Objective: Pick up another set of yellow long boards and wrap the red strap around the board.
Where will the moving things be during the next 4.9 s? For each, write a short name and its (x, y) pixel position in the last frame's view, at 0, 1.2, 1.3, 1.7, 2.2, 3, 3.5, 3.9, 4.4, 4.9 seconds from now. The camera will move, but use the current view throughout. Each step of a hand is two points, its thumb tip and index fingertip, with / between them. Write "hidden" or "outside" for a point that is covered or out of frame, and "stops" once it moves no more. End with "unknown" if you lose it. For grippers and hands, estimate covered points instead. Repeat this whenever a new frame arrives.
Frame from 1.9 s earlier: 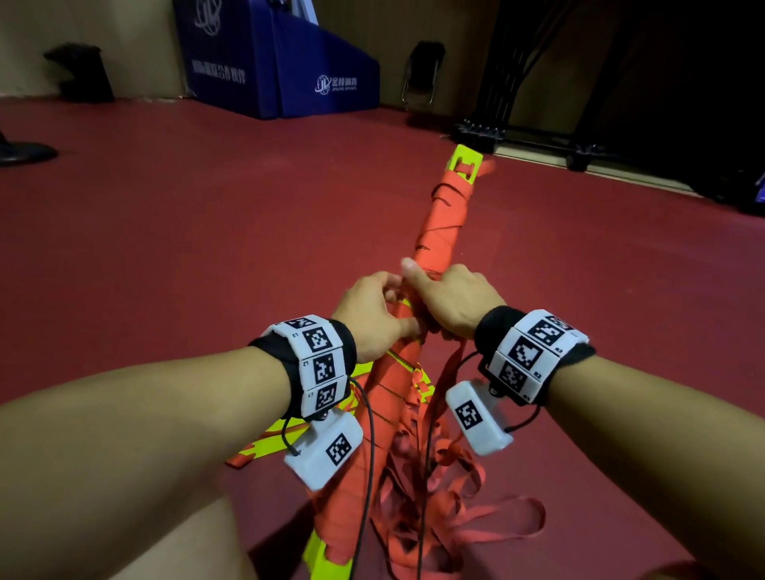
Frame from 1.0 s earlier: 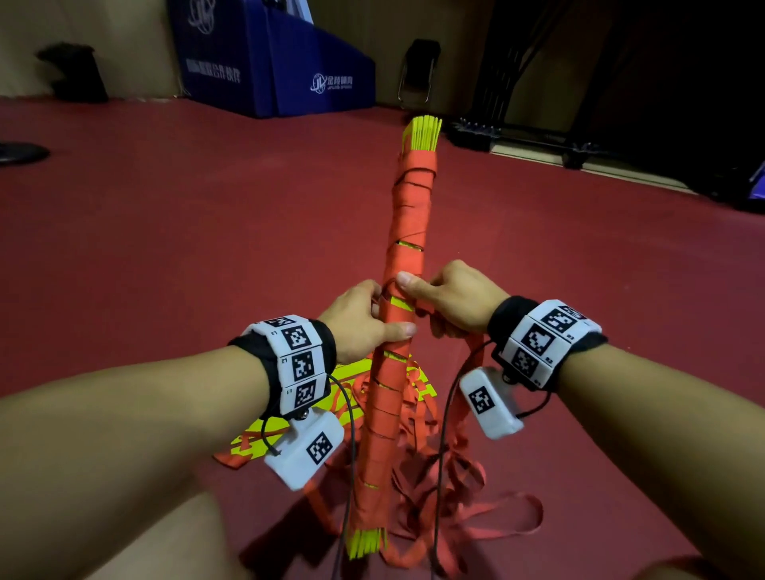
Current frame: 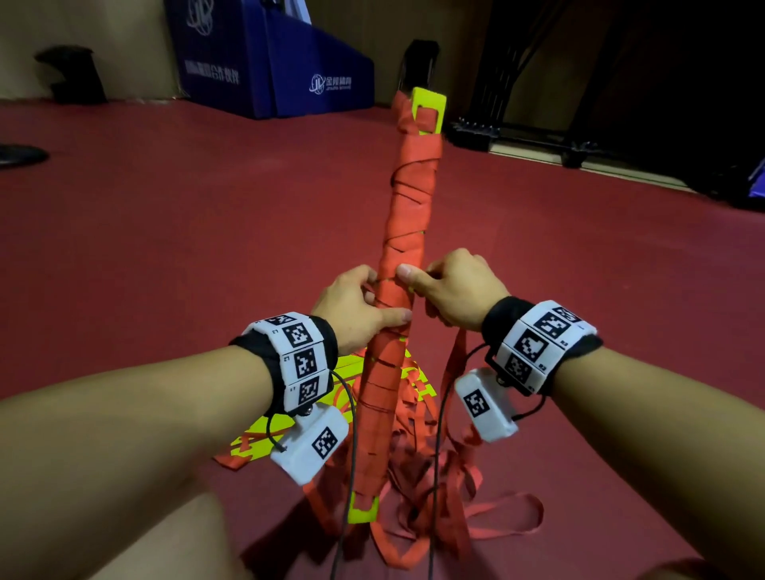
bundle of yellow boards wrapped in red strap: (396, 299) (394, 304) (394, 305) (400, 307) (388, 306) (387, 307) (394, 311) (390, 322) (384, 315) (384, 308)
long red strap: (454, 383) (456, 382) (457, 383) (450, 382) (445, 382) (448, 370) (460, 359) (460, 357) (437, 352) (463, 357)
left hand: (420, 313)/(390, 299) (397, 326)/(391, 261) (404, 325)/(391, 259) (410, 320)/(403, 286) (405, 314)/(387, 284) (410, 317)/(384, 285) (421, 317)/(382, 291) (413, 304)/(397, 298) (413, 297)/(395, 282) (412, 308)/(400, 287)
right hand: (397, 263)/(426, 302) (403, 270)/(425, 309) (404, 272)/(427, 311) (400, 276)/(411, 296) (399, 267)/(417, 308) (415, 259)/(425, 290) (396, 262)/(420, 297) (401, 270)/(424, 295) (419, 283)/(424, 304) (422, 280)/(435, 302)

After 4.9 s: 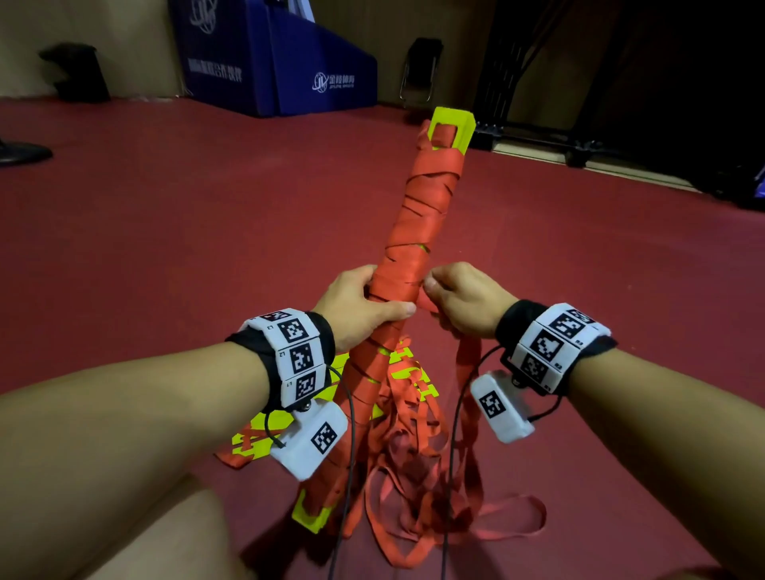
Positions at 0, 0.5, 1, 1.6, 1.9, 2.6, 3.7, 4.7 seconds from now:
bundle of yellow boards wrapped in red strap: (387, 309) (384, 306) (376, 321) (375, 333) (376, 334) (401, 312) (383, 300) (380, 303)
long red strap: (467, 359) (451, 358) (454, 363) (448, 377) (453, 384) (458, 355) (439, 354) (454, 364)
left hand: (415, 309)/(403, 287) (409, 311)/(399, 289) (411, 299)/(384, 277) (400, 290)/(379, 281) (419, 292)/(378, 285) (398, 308)/(411, 300) (400, 294)/(392, 287) (420, 308)/(394, 283)
right hand: (426, 280)/(439, 303) (415, 308)/(428, 322) (405, 302)/(416, 319) (399, 313)/(412, 331) (367, 328)/(405, 332) (402, 288)/(403, 289) (402, 282)/(415, 304) (387, 275)/(426, 304)

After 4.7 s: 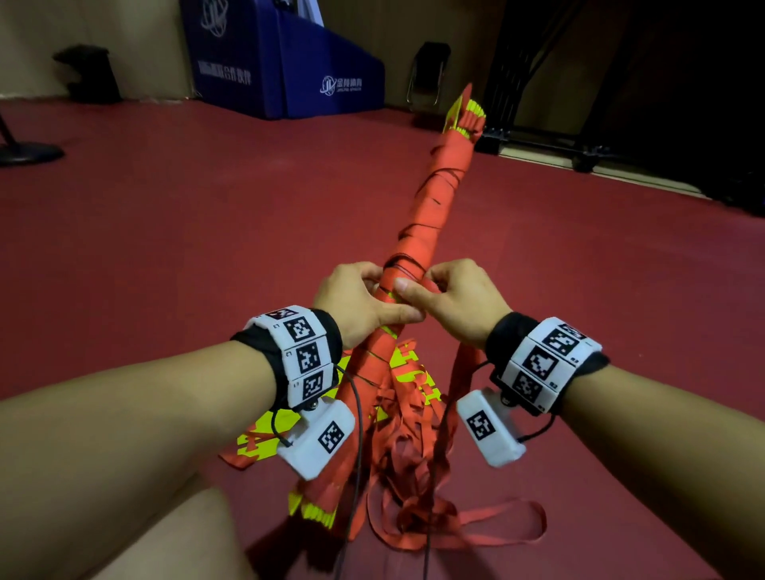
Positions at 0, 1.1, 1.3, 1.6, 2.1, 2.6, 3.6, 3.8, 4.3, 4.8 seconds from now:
bundle of yellow boards wrapped in red strap: (390, 306) (393, 302) (408, 303) (413, 298) (406, 268) (394, 274) (388, 285) (403, 285) (426, 281) (402, 280)
long red strap: (463, 368) (461, 371) (462, 373) (455, 370) (452, 357) (442, 361) (451, 391) (459, 390) (460, 382) (454, 383)
left hand: (430, 312)/(403, 286) (427, 323)/(391, 279) (427, 335)/(398, 282) (398, 321)/(392, 290) (419, 304)/(411, 271) (412, 304)/(396, 278) (418, 275)/(404, 275) (395, 286)/(409, 289) (404, 316)/(397, 280) (400, 327)/(400, 299)
right hand: (397, 279)/(436, 308) (394, 285)/(426, 313) (393, 290)/(439, 310) (406, 296)/(432, 317) (413, 289)/(431, 302) (416, 286)/(420, 305) (396, 309)/(413, 316) (387, 308)/(417, 309) (412, 298)/(429, 315) (398, 308)/(427, 329)

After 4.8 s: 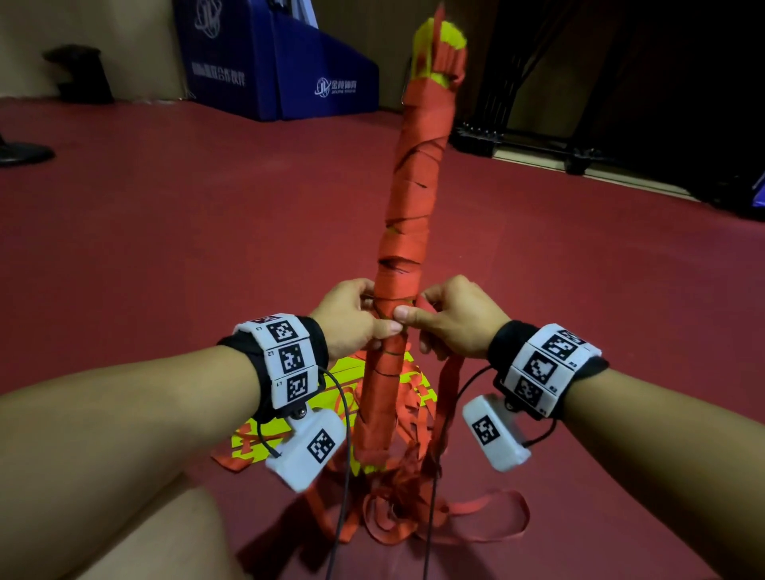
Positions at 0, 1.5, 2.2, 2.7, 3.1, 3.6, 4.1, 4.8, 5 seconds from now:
bundle of yellow boards wrapped in red strap: (397, 281) (393, 300) (393, 292) (392, 292) (410, 298) (391, 300) (389, 291) (381, 286) (380, 286)
long red strap: (448, 383) (477, 384) (435, 371) (459, 389) (458, 386) (455, 388) (460, 387) (451, 384) (460, 384)
left hand: (395, 328)/(395, 300) (403, 323)/(397, 293) (401, 323)/(396, 288) (412, 330)/(397, 294) (408, 337)/(398, 285) (409, 350)/(403, 310) (408, 339)/(395, 287) (413, 329)/(389, 282) (411, 328)/(388, 283)
right hand: (393, 309)/(421, 330) (422, 297)/(433, 327) (418, 313)/(419, 319) (387, 300)/(411, 324) (399, 300)/(422, 330) (393, 313)/(415, 332) (398, 309)/(430, 338) (407, 301)/(424, 329) (406, 304)/(423, 330)

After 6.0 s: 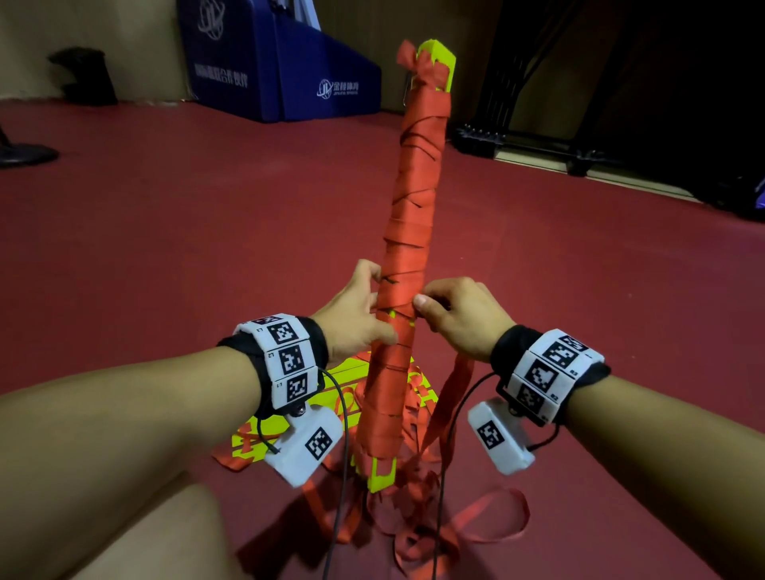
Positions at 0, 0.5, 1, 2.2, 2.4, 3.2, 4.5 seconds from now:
bundle of yellow boards wrapped in red strap: (400, 287) (393, 300) (391, 293) (395, 291) (398, 293) (378, 291) (384, 289)
long red strap: (454, 387) (452, 384) (455, 388) (443, 389) (450, 386) (440, 394) (450, 389)
left hand: (397, 341)/(389, 289) (397, 337)/(396, 291) (399, 346)/(403, 292) (414, 343)/(385, 282) (392, 342)/(389, 288) (414, 323)/(384, 289) (413, 307)/(380, 282)
right hand: (415, 296)/(429, 321) (415, 312)/(430, 333) (422, 326)/(429, 347) (388, 303)/(415, 341) (392, 306)/(417, 340) (388, 331)/(409, 327) (396, 324)/(425, 343)

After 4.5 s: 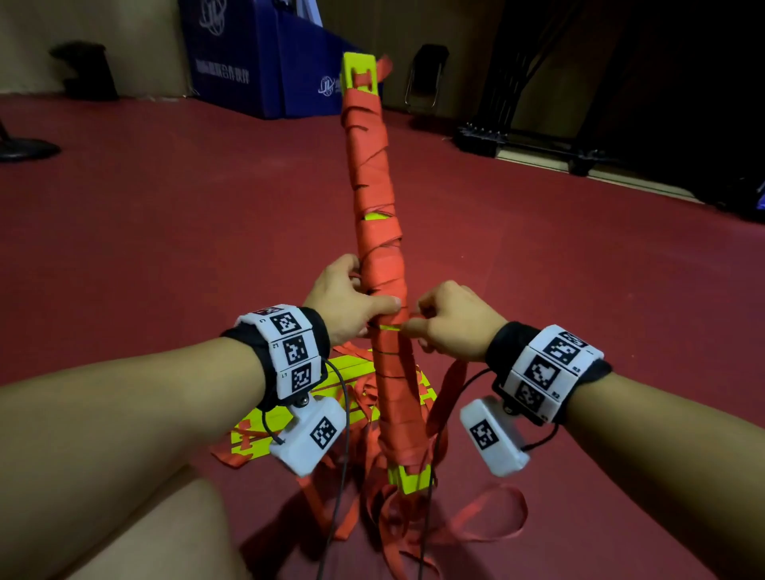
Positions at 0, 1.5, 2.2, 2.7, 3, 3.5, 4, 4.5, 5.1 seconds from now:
bundle of yellow boards wrapped in red strap: (385, 287) (381, 278) (394, 269) (419, 274) (434, 264) (398, 278) (401, 277) (421, 310) (426, 320)
long red strap: (451, 387) (445, 395) (448, 389) (472, 397) (474, 394) (469, 381) (463, 373) (455, 494) (461, 416)
left hand: (414, 305)/(381, 280) (413, 316)/(384, 271) (409, 325)/(398, 278) (430, 321)/(429, 259) (438, 327)/(437, 262) (409, 288)/(399, 256) (424, 286)/(408, 264) (393, 319)/(442, 261) (398, 317)/(394, 299)
right hand: (397, 322)/(426, 341) (392, 330)/(422, 344) (413, 331)/(429, 349) (441, 323)/(454, 344) (452, 321)/(455, 335) (417, 300)/(438, 323) (402, 306)/(425, 326) (421, 280)/(448, 309) (402, 280)/(404, 332)

